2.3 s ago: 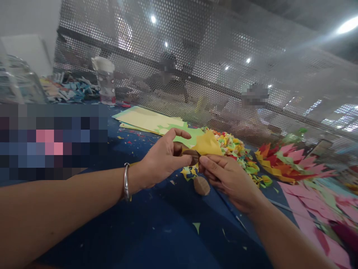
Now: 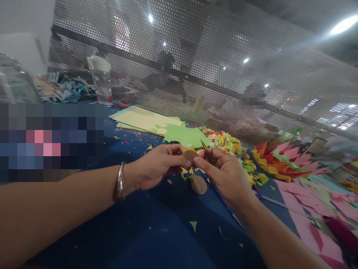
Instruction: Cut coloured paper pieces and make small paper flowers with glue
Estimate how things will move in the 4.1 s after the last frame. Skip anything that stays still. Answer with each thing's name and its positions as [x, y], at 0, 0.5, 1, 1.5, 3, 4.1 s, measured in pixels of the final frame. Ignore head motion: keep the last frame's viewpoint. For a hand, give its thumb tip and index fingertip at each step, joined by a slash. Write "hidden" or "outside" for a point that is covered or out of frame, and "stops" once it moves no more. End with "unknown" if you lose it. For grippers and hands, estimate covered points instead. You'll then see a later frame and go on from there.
small dark scissors: [206, 152] [198, 152] [198, 156] [199, 156] [198, 158] [204, 151]
small brown cardboard disc: [190, 156] [188, 155] [189, 156] [190, 156] [189, 159] [179, 183]
left hand: [196, 163]/[192, 155] [195, 158]/[191, 158] [196, 160]/[193, 161] [196, 161]/[196, 161] [191, 165]/[192, 167] [180, 177]/[187, 179]
right hand: [194, 158]/[199, 164] [196, 153]/[199, 168] [195, 154]/[201, 173] [197, 155]/[204, 173] [196, 159]/[209, 176] [199, 152]/[205, 166]

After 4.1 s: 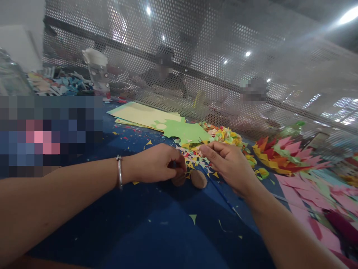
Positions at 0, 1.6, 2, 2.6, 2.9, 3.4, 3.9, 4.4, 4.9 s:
small dark scissors: [204, 145] [205, 165] [204, 166] [217, 145] [215, 144] [213, 145] [218, 144] [205, 143] [197, 146]
larger brown cardboard disc: [199, 179] [201, 183] [202, 183] [199, 154] [196, 151] [194, 152] [196, 152] [186, 145] [183, 140]
green paper sheet: [186, 132] [187, 132] [188, 122] [198, 110] [210, 111] [202, 113] [200, 120] [180, 109] [172, 100]
left hand: [180, 172]/[186, 174] [171, 126]/[168, 122] [177, 116]/[174, 113] [180, 131]/[180, 135] [187, 144]/[188, 148] [196, 148]/[190, 151] [201, 148]/[197, 152] [190, 144]/[192, 140] [188, 138]/[190, 135]
right hand: [199, 146]/[205, 161] [194, 177]/[206, 174] [194, 178]/[208, 175] [200, 149]/[207, 152] [201, 147]/[206, 152] [198, 150]/[207, 156] [198, 147]/[209, 154] [200, 143]/[205, 160] [196, 146]/[206, 165]

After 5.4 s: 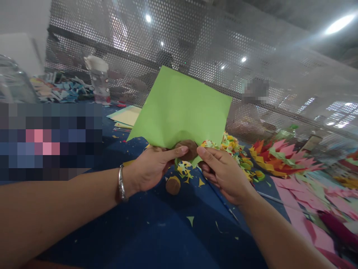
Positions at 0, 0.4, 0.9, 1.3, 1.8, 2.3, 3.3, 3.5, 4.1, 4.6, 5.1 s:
green paper sheet: [182, 111] [180, 112] [179, 108] [182, 115] [198, 109] [218, 119] [202, 122] [204, 123] [197, 128] stops
left hand: [192, 149]/[191, 144] [193, 147]/[193, 142] [196, 148]/[194, 142] [195, 151]/[179, 161] [199, 152]/[185, 156] [194, 150]/[189, 148] [196, 152]/[192, 149] [196, 152]/[192, 146] [195, 154]/[194, 148] [193, 156]/[191, 151] [199, 159]/[192, 154]
right hand: [195, 146]/[205, 164] [198, 145]/[204, 163] [197, 145]/[203, 162] [197, 146]/[207, 166] [194, 149]/[199, 168] stops

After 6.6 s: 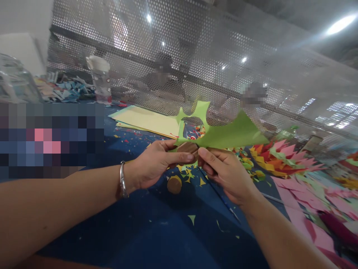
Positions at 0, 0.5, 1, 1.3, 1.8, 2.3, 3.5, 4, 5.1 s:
small dark scissors: [200, 152] hidden hidden hidden hidden hidden [198, 160] [198, 152] hidden
larger brown cardboard disc: [187, 152] [188, 152] [188, 152] [187, 152] [186, 155] [185, 160] hidden [184, 150] [186, 155]
green paper sheet: [224, 133] [221, 138] [223, 145] [224, 149] [222, 150] [221, 150] [205, 151] [199, 143] [209, 147]
left hand: [198, 159]/[197, 148] [197, 158]/[199, 149] [198, 159]/[201, 151] [196, 159]/[202, 154] [190, 167]/[199, 164] [188, 172]/[197, 168] unknown
right hand: [198, 147]/[202, 167] [199, 147]/[203, 168] [197, 147]/[203, 167] [197, 149]/[204, 167] [195, 155]/[203, 171] [192, 159]/[211, 170] [187, 165]/[191, 163] [195, 150]/[198, 162] [195, 150]/[202, 168]

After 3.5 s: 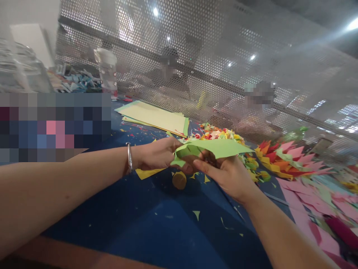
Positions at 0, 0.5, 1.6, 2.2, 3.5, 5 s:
small dark scissors: [206, 157] [206, 148] hidden hidden hidden [217, 140]
larger brown cardboard disc: hidden [192, 146] [193, 151] [193, 156] [189, 163] [198, 167]
green paper sheet: [214, 148] [207, 139] [217, 144] [222, 147] [222, 150] [213, 139]
right hand: [195, 161]/[198, 160] [204, 146]/[206, 159] [204, 146]/[208, 165] [205, 150]/[208, 167] [202, 156]/[208, 175] [218, 137]/[211, 150]

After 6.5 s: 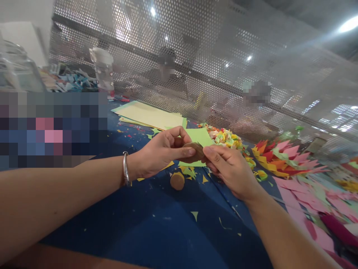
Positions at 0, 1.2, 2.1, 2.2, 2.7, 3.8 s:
small dark scissors: [203, 149] [202, 151] [201, 152] [202, 152] [204, 146] [211, 155]
larger brown cardboard disc: [191, 152] [191, 154] [190, 155] [190, 155] [191, 159] [186, 219]
left hand: [198, 151]/[187, 144] [200, 151]/[187, 145] [200, 154]/[186, 148] [200, 154]/[186, 148] [201, 158]/[191, 150] [185, 194]/[191, 190]
right hand: [204, 147]/[211, 167] [202, 149]/[209, 168] [202, 150]/[211, 169] [202, 149]/[210, 169] [205, 145]/[208, 162] [199, 157]/[213, 166]

